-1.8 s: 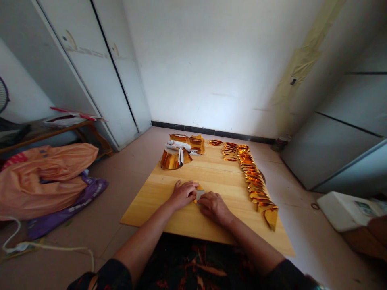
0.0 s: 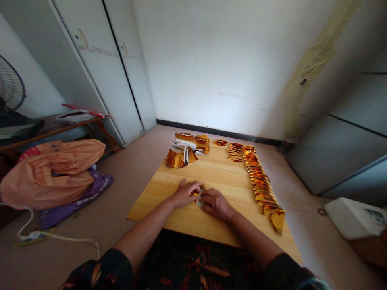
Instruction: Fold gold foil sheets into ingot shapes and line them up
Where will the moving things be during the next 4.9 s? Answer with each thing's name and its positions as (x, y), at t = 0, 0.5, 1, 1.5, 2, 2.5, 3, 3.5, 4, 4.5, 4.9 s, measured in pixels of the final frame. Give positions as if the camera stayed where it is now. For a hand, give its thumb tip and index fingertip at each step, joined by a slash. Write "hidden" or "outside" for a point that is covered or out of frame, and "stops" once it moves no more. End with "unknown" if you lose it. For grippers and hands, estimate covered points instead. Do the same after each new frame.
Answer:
right hand: (201, 207)/(199, 203) (201, 207)/(199, 203) (199, 201)/(197, 205) (197, 201)/(196, 202) (199, 196)/(200, 199) (200, 196)/(200, 198) (207, 198)/(202, 194) (207, 194)/(204, 192) (202, 197)/(201, 193) (201, 200)/(199, 200) (201, 203)/(199, 204)

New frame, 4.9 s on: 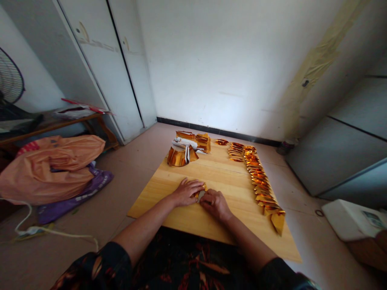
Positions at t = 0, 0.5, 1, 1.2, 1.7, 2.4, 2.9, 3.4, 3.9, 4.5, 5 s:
folded gold foil sheet: (201, 194) (201, 194) (201, 194) (201, 194) (202, 194) (202, 194) (204, 194) (204, 193) (203, 193) (205, 191) (209, 190)
left hand: (198, 199)/(206, 189) (199, 200)/(206, 189) (199, 199)/(206, 189) (199, 199)/(206, 189) (199, 199)/(205, 187) (201, 201)/(206, 189) (206, 198)/(203, 194) (198, 197)/(202, 196) (198, 194)/(202, 196) (196, 196)/(206, 190) (202, 194)/(205, 194)
right hand: (202, 202)/(200, 203) (202, 196)/(202, 199) (202, 196)/(203, 197) (202, 196)/(203, 198) (209, 198)/(204, 194) (204, 194)/(202, 195) (212, 198)/(206, 198) (206, 202)/(204, 202) (206, 200)/(205, 202) (206, 198)/(206, 199) (214, 194)/(214, 197)

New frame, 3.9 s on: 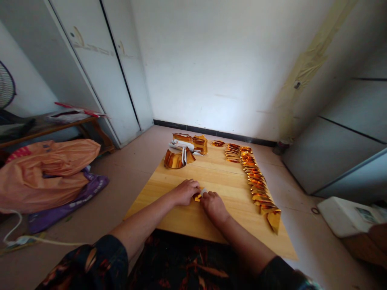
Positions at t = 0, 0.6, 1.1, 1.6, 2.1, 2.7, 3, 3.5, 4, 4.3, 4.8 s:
folded gold foil sheet: (200, 195) (202, 193) (205, 191) stops
left hand: (195, 196)/(199, 198) (193, 198)/(202, 192) (199, 196)/(201, 196) (200, 194)/(202, 196) (199, 188)/(203, 183) (197, 188)/(203, 181) (199, 188)/(204, 189) (199, 189)/(204, 190) (198, 188)/(204, 190) (198, 188)/(202, 189) (199, 191)/(198, 191)
right hand: (203, 201)/(202, 203) (203, 200)/(203, 201) (211, 195)/(211, 199) (211, 196)/(210, 198) (214, 192)/(211, 189) (214, 191)/(213, 193) (214, 191)/(213, 193) (211, 192)/(208, 191) (210, 199)/(208, 195) (211, 195)/(211, 198) (210, 189)/(210, 189)

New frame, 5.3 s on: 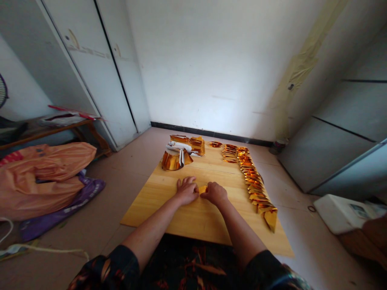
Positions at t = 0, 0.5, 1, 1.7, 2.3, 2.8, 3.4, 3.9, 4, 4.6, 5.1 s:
left hand: (197, 195)/(197, 194) (197, 196)/(197, 194) (193, 196)/(197, 194) (200, 192)/(202, 190) (200, 193)/(207, 187) (200, 193)/(207, 187) (200, 192)/(206, 187) (200, 194)/(199, 191) (200, 194)/(199, 191) (200, 193)/(200, 192) (196, 192)/(191, 191)
right hand: (202, 195)/(208, 189) (205, 194)/(208, 190) (214, 191)/(211, 190) (210, 191)/(208, 191) (207, 189)/(209, 192) (214, 192)/(214, 194) (211, 187)/(208, 185) (204, 189)/(204, 187) (203, 190)/(204, 187) (203, 190)/(204, 187) (204, 188)/(201, 185)

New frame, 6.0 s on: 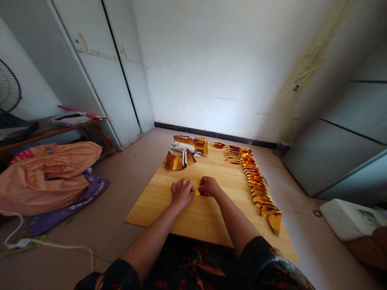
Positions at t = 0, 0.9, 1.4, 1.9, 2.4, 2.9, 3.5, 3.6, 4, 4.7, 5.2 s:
folded gold foil sheet: (197, 193) (202, 192) (203, 192) (204, 191) stops
left hand: (193, 193)/(193, 192) (192, 193)/(200, 190) (199, 197)/(200, 190) (199, 188)/(201, 188) (201, 189)/(197, 176) (200, 190)/(198, 174) (201, 189)/(199, 178) (201, 190)/(199, 178) (201, 189)/(201, 179) (203, 190)/(202, 182) (202, 190)/(201, 182)
right hand: (201, 190)/(199, 187) (207, 192)/(206, 190) (210, 193)/(207, 194) (210, 191)/(208, 194) stops

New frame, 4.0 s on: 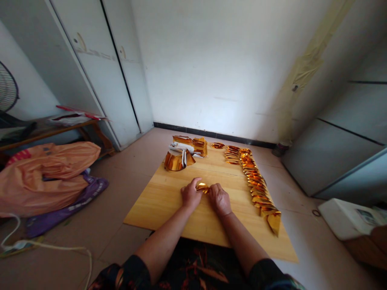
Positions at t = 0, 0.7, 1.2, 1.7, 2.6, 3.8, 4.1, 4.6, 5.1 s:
folded gold foil sheet: (203, 188) (203, 189) (203, 189) (203, 189) (202, 191) (219, 149) stops
left hand: (200, 190)/(200, 179) (202, 191)/(201, 183) (202, 191)/(201, 183) (201, 190)/(199, 183) (197, 193)/(197, 180) (194, 195)/(198, 187) stops
right hand: (211, 188)/(210, 192) (210, 190)/(209, 193) (209, 190)/(209, 194) (209, 192)/(208, 194) (211, 192)/(208, 193) (222, 152)/(222, 154) (222, 151)/(222, 153) stops

